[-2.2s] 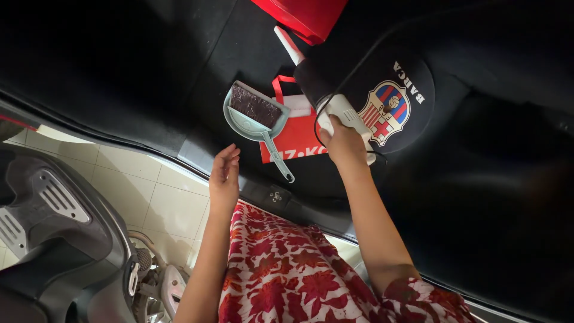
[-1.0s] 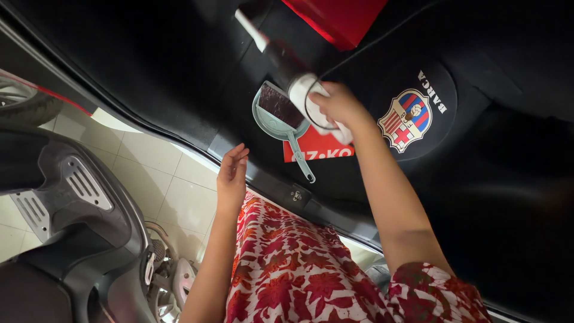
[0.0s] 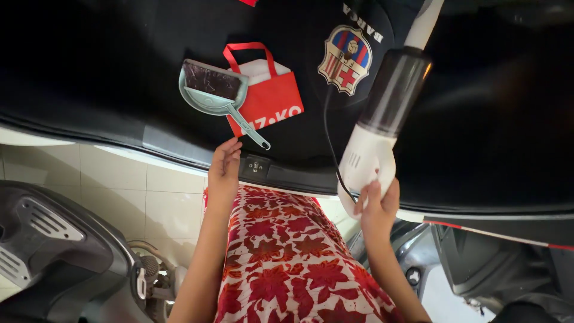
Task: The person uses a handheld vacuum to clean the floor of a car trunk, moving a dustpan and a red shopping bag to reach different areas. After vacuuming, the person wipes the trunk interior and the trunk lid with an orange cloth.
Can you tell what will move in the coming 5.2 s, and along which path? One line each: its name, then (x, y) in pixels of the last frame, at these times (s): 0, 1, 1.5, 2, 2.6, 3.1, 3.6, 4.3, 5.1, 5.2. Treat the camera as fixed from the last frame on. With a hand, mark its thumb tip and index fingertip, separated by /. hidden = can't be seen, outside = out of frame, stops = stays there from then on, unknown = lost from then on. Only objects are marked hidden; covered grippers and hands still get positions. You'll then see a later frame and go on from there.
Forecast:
white handheld vacuum: (380, 126) (242, 67) (213, 20) (227, 33) (225, 44) (242, 58) (176, 81) (192, 102) (166, 95) (170, 95)
left hand: (235, 153)/(235, 138) (221, 172)/(218, 157) (207, 184)/(204, 170) (207, 172)/(205, 158) (204, 170)/(201, 154) (198, 168)/(196, 154) (194, 167)/(192, 153) (188, 172)/(186, 157) (181, 181)/(178, 168) (182, 181)/(179, 168)
right hand: (376, 179)/(377, 170) (259, 89)/(268, 71) (214, 35)/(224, 24) (235, 53)/(239, 34) (232, 76)/(233, 56) (248, 93)/(251, 74) (192, 118)/(195, 100) (215, 128)/(208, 109) (186, 120)/(188, 104) (188, 120)/(191, 103)

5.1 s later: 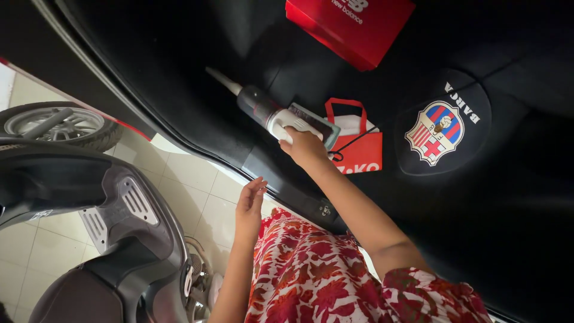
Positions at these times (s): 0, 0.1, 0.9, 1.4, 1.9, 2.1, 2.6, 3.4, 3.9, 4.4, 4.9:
white handheld vacuum: (273, 118) (276, 118) (293, 128) (292, 139) (305, 143) (313, 151) (274, 125) (291, 130) (338, 123) (353, 151) (367, 152)
left hand: (261, 191)/(261, 179) (261, 191)/(261, 179) (260, 184)/(261, 172) (261, 183)/(261, 170) (261, 185)/(262, 174) (260, 188)/(261, 177) (259, 190)/(260, 179) (263, 189)/(264, 178) (272, 191)/(273, 179) (278, 191)/(279, 178) (285, 191)/(286, 179)
right hand: (281, 141)/(286, 129) (283, 142)/(288, 128) (335, 184)/(338, 162) (332, 196)/(334, 172) (332, 183)/(332, 164) (333, 182)/(333, 165) (285, 155)/(290, 143) (300, 163)/(305, 149) (337, 154)/(347, 140) (353, 184)/(361, 170) (364, 187)/(372, 172)

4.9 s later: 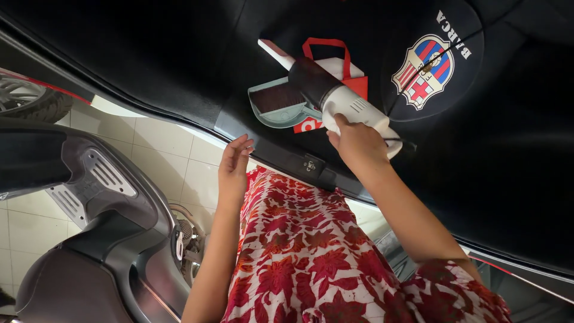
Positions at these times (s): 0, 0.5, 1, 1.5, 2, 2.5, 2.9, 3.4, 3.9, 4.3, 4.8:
white handheld vacuum: (330, 97) (292, 107) (341, 56) (322, 68) (320, 66) (382, 89) (360, 93) (359, 103) (354, 98) (340, 88) (345, 81)
light blue dustpan with brush: (280, 105) (280, 105) (280, 105) (280, 105) (280, 105) (277, 96) (268, 96) (214, 55) outside outside outside
left hand: (246, 152)/(246, 138) (252, 151)/(254, 138) (245, 156)/(245, 143) (253, 153)/(255, 140) (268, 143)/(265, 130) (277, 116)/(276, 119) (270, 116)/(277, 116) (218, 81)/(224, 82) (203, 22)/(207, 24) (278, 66)/(253, 62) (272, 59)/(254, 58)
right hand: (330, 136)/(338, 120) (305, 144)/(305, 125) (337, 89)/(346, 72) (321, 105)/(330, 87) (320, 106)/(327, 89) (374, 123)/(388, 107) (365, 135)/(376, 121) (373, 137)/(384, 124) (367, 134)/(379, 120) (350, 128)/(360, 115) (355, 122)/(367, 108)

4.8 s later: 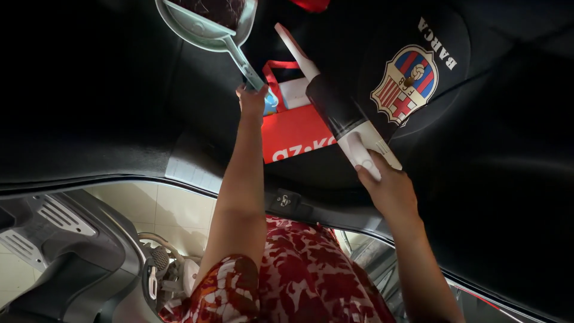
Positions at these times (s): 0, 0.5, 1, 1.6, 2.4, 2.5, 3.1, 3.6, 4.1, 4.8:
white handheld vacuum: (346, 124) (358, 127) (386, 125) (344, 142) (361, 188) (357, 185) (345, 179) (349, 188) (306, 166) (368, 156)
light blue dustpan with brush: (208, 18) (263, 193) stops
red shopping bag: (296, 127) (296, 127) (321, 135) (245, 184) (218, 207) (217, 207) (217, 209) (220, 207) (221, 212) (230, 211)
left hand: (267, 87)/(247, 85) (251, 99)/(231, 87) (290, 149)/(283, 145) (238, 206)/(230, 198) (214, 223)/(205, 214) (214, 221)/(204, 213) (213, 223)/(201, 213) (214, 221)/(204, 213) (213, 223)/(202, 214) (219, 222)/(210, 212)
right hand: (358, 170)/(369, 152) (364, 174)/(375, 155) (385, 170)/(397, 153) (344, 181)/(351, 162) (365, 221)/(371, 201) (360, 219)/(365, 199) (348, 216)/(352, 197) (358, 225)/(360, 206) (314, 205)/(314, 186) (363, 186)/(372, 172)

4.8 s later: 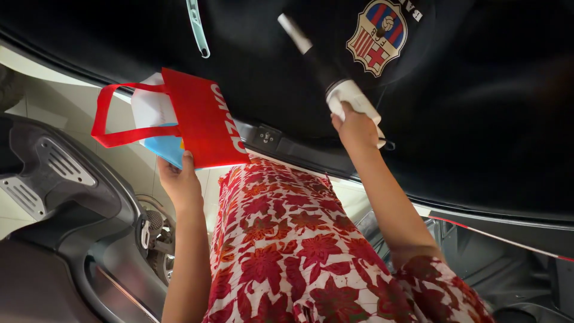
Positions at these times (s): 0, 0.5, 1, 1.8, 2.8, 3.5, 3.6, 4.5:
white handheld vacuum: (336, 85) (325, 62) (333, 55) (365, 134) (349, 82) (360, 79) (351, 85) (333, 84)
red shopping bag: (187, 120) (196, 118) (198, 114) (200, 115) (204, 117) (198, 120) (192, 121) (168, 120)
left hand: (187, 152)/(177, 144) (193, 150)/(185, 143) (194, 148)/(186, 140) (197, 146)/(188, 139) (199, 152)/(190, 144) (196, 153)/(187, 146) (191, 152)/(179, 145) (173, 156)/(158, 147)
right hand: (332, 117)/(342, 103) (320, 91)/(330, 79) (326, 86)/(336, 72) (365, 165)/(375, 150) (345, 111)/(355, 95) (355, 109)/(367, 93) (350, 118)/(359, 102) (335, 113)/(344, 98)

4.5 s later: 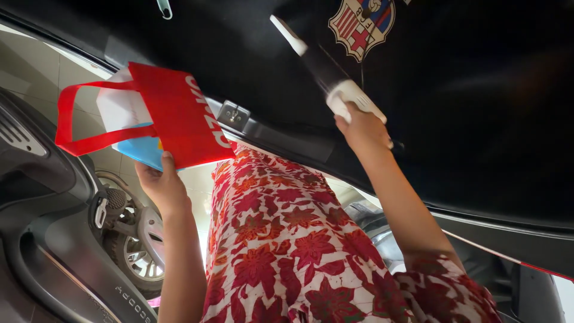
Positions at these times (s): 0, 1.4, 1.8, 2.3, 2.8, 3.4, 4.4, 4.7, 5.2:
white handheld vacuum: (336, 88) (331, 123) (303, 127) (344, 139) (280, 122) (385, 133) (361, 130) (375, 112) (364, 112)
red shopping bag: (161, 117) (147, 128) (141, 120) (145, 121) (148, 124) (178, 109) (188, 112) (189, 109) (192, 108)
left hand: (166, 155)/(149, 145) (153, 162)/(140, 153) (146, 161)/(133, 152) (149, 159)/(136, 152) (153, 161)/(134, 152) (176, 148)/(165, 139) (183, 148)/(174, 140) (183, 148)/(174, 140) (187, 145)/(177, 135)
right hand: (336, 118)/(346, 103) (341, 157)/(346, 136) (321, 162)/(319, 140) (365, 173)/(366, 152) (296, 153)/(299, 135) (390, 165)/(397, 147) (370, 157)/(375, 140) (376, 142)/(388, 126) (367, 140)/(378, 127)

